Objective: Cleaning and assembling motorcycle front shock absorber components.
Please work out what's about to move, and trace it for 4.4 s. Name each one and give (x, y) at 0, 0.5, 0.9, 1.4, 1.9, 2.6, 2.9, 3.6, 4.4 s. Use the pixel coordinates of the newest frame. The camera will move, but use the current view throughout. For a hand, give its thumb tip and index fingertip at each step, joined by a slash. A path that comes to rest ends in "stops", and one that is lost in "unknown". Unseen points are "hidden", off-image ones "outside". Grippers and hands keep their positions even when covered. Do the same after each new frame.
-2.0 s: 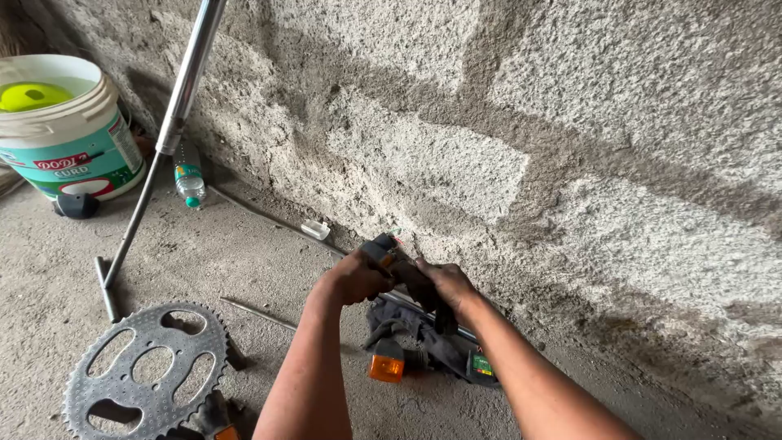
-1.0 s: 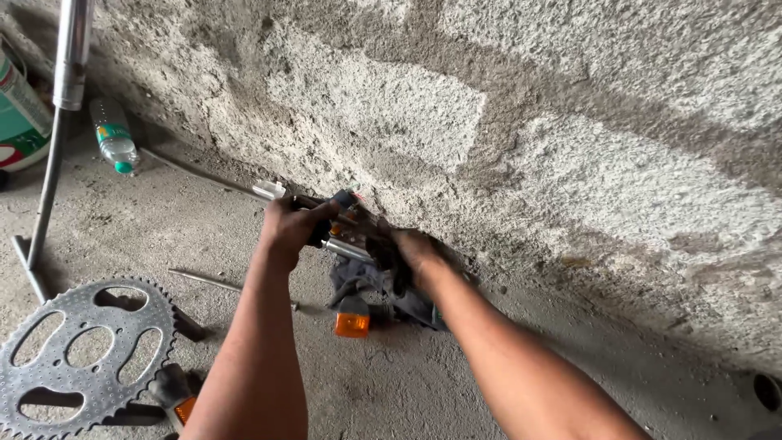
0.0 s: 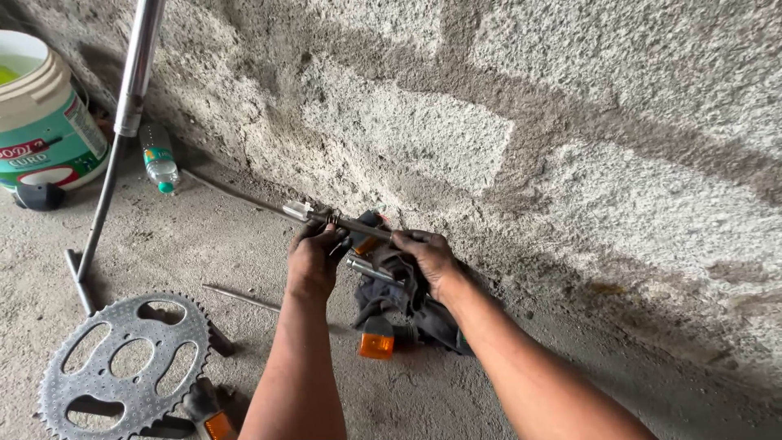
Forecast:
dirty brown rag: (401, 269) (399, 258) (400, 262) (400, 273) (401, 296) (401, 256) (376, 234) (295, 165) (232, 144)
dark damper rod with spring: (360, 227) (349, 219) (353, 224) (349, 232) (373, 252) (387, 312) stops
left hand: (330, 229)/(328, 214) (328, 215)/(329, 208) (308, 218)/(320, 209) (306, 220)/(317, 211) (361, 224)/(365, 224) (330, 267)/(326, 275) (312, 159)/(340, 175) (243, 153)/(252, 149) (176, 101)/(172, 108)
right hand: (392, 243)/(396, 246) (378, 226)/(381, 224) (386, 238)/(387, 225) (382, 254)/(387, 239) (378, 281)/(374, 262) (387, 252)/(398, 263) (320, 149)/(316, 142) outside outside/(241, 8)

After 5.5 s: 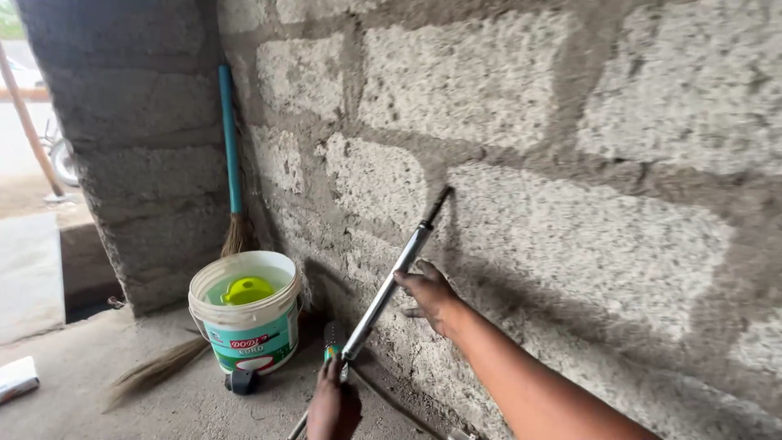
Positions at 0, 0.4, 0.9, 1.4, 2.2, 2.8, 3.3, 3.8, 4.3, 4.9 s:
chrome fork tube: (387, 291) (398, 288) (465, 198) (509, 188) (616, 199) (560, 297) outside outside outside outside
long T-handle wrench: (307, 419) (293, 402) (340, 340) (318, 356) (348, 341) (347, 324) (361, 319) (357, 326) (370, 331) (370, 331)
dirty brown rag: (349, 409) (343, 380) (330, 365) (314, 372) (351, 346) (355, 326) (372, 322) (345, 372) (491, 342) outside
dark damper rod with spring: (437, 204) (468, 205) (555, 105) hidden hidden hidden hidden hidden hidden hidden
left hand: (347, 387)/(334, 357) (345, 374)/(334, 350) (329, 359)/(328, 363) (315, 368)/(315, 374) (355, 344)/(351, 347) (358, 323)/(347, 315) (373, 331)/(364, 313) (361, 340)/(353, 327) (516, 338)/(497, 345) outside
right hand: (392, 276)/(417, 261) (398, 271)/(402, 273) (466, 180)/(470, 180) (513, 170)/(517, 175) (625, 188)/(627, 188) (573, 283)/(569, 285) outside/(566, 430) outside outside (560, 432)/(575, 426)

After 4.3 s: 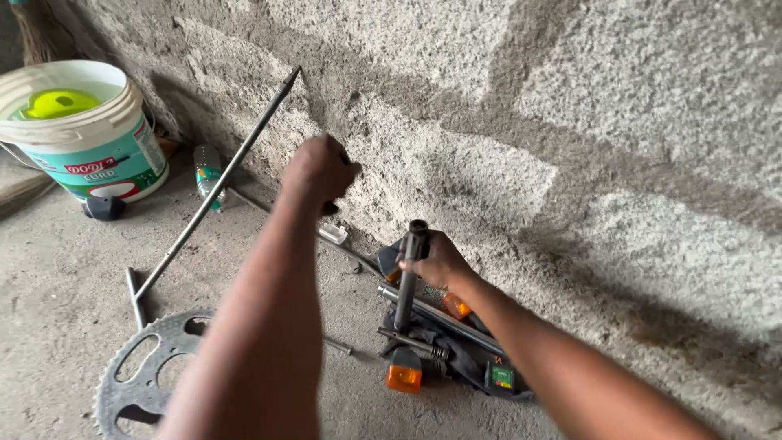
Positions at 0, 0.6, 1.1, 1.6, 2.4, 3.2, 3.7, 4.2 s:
chrome fork tube: (409, 276) (416, 256) (395, 273) (396, 269) (385, 290) (410, 221) (396, 278) (407, 221)
dirty brown rag: (337, 177) (315, 342) (330, 328) (331, 332) (333, 341) (347, 346) stops
left hand: (360, 169)/(345, 180) (328, 301)/(326, 305) (340, 286)/(339, 292) (339, 291)/(338, 297) (338, 298)/(335, 303) (356, 313)/(353, 312) (346, 315)/(346, 318) (350, 312)/(348, 315)
right hand: (399, 272)/(398, 257) (404, 240)/(416, 233) (388, 252)/(397, 244) (392, 240)/(399, 227) (378, 296)/(377, 280) (398, 202)/(407, 186) (388, 278)/(393, 268) (395, 210)/(403, 199)

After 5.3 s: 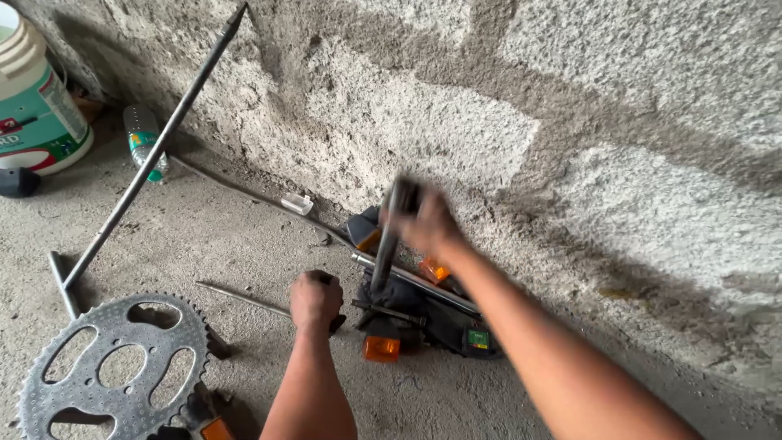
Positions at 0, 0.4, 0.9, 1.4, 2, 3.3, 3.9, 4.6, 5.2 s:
chrome fork tube: (390, 235) (399, 247) (425, 159) (432, 252) (435, 306) (422, 315) (420, 308) (447, 274) (369, 294)
dirty brown rag: (332, 313) (328, 318) (361, 309) (341, 284) (295, 266) (298, 269) (307, 294) (356, 295) (312, 223)
dark damper rod with spring: hidden hidden (383, 284) (338, 259) (281, 245) (287, 249) (295, 277) (385, 298) hidden
left hand: (332, 280)/(334, 280) (326, 281)/(328, 282) (372, 291)/(363, 257) (331, 240)/(332, 248) (255, 228)/(258, 233) (257, 232)/(261, 238) (264, 265)/(256, 284) (361, 269)/(342, 277) (335, 225)/(308, 212)
right hand: (381, 225)/(392, 215) (389, 239)/(399, 231) (407, 148)/(428, 138) (394, 226)/(402, 215) (382, 306)/(383, 272) (410, 312)/(413, 293) (430, 325)/(424, 302) (442, 250)/(432, 264) (367, 295)/(359, 273)

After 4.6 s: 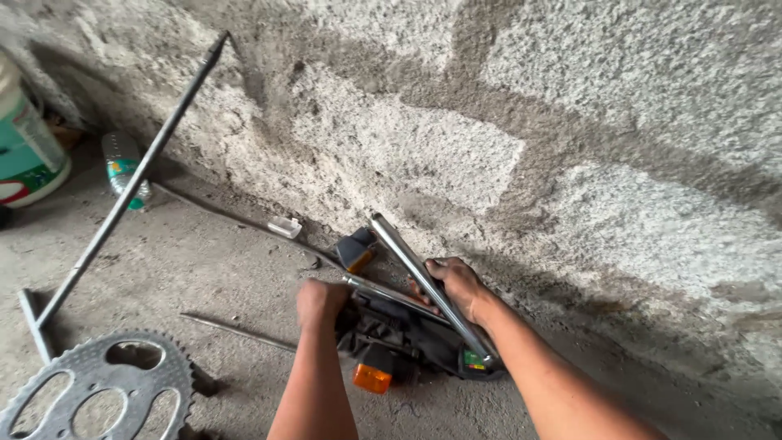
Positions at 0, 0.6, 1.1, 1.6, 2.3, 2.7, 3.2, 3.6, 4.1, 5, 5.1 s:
chrome fork tube: (433, 290) (357, 314) (358, 309) (334, 291) (318, 313) (327, 268) (383, 327) (370, 305) (351, 284) (339, 294) (323, 308)
dirty brown rag: (343, 315) (297, 245) (220, 249) (273, 273) (268, 240) (315, 253) (376, 301) (381, 363) (351, 350) (312, 305) (325, 303)
left hand: (348, 289)/(329, 298) (320, 247)/(292, 235) (190, 245)/(203, 231) (240, 258)/(266, 243) (260, 215)/(259, 221) (328, 250)/(331, 254) (388, 306)/(387, 305) (388, 353)/(396, 350) (364, 364)/(355, 373) (304, 260)/(332, 273) (335, 261)/(337, 279)
right hand: (427, 266)/(418, 280) (355, 315)/(346, 293) (340, 322)/(328, 289) (320, 304)/(320, 268) (315, 345)/(318, 344) (326, 314)/(340, 306) (347, 246)/(350, 248) (333, 227)/(335, 228) (330, 212)/(330, 215) (304, 209)/(309, 211) (289, 213)/(288, 213)

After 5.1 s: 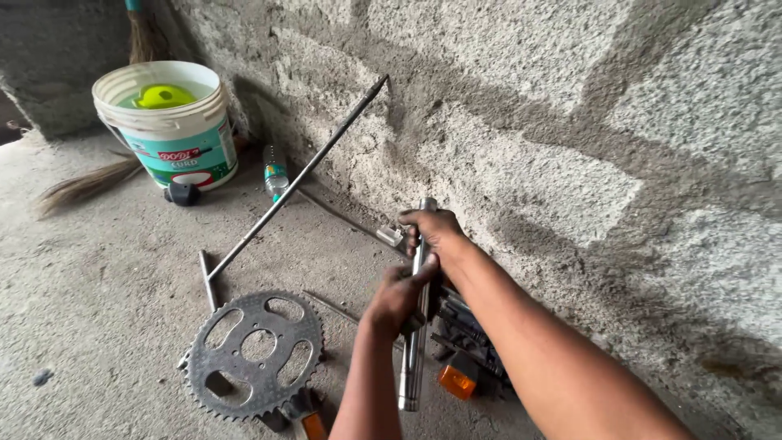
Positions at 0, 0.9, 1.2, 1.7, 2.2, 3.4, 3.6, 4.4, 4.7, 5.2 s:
chrome fork tube: (418, 306) (406, 263) (391, 265) (364, 247) (376, 252) (390, 266) (419, 273) (467, 283) (470, 287) (472, 291)
dirty brown rag: (423, 299) (410, 355) (388, 294) (413, 300) (464, 260) (477, 329) (516, 352) (546, 359) (557, 367) (559, 372)
left hand: (438, 264)/(435, 281) (415, 307)/(419, 292) (353, 250)/(394, 250) (331, 236)/(358, 240) (333, 232)/(328, 237) (326, 220)/(355, 237) (331, 235)/(351, 224) (400, 251)/(419, 258) (398, 248)/(418, 264) (409, 244)/(419, 261)
right hand: (400, 218)/(400, 218) (470, 203)/(465, 205) (466, 221)/(444, 242) (407, 272)/(405, 278) (463, 242)/(456, 235) (466, 320)/(474, 312) (506, 338)/(510, 334) (548, 342)/(532, 346) (550, 351)/(544, 346) (554, 365)/(553, 357)

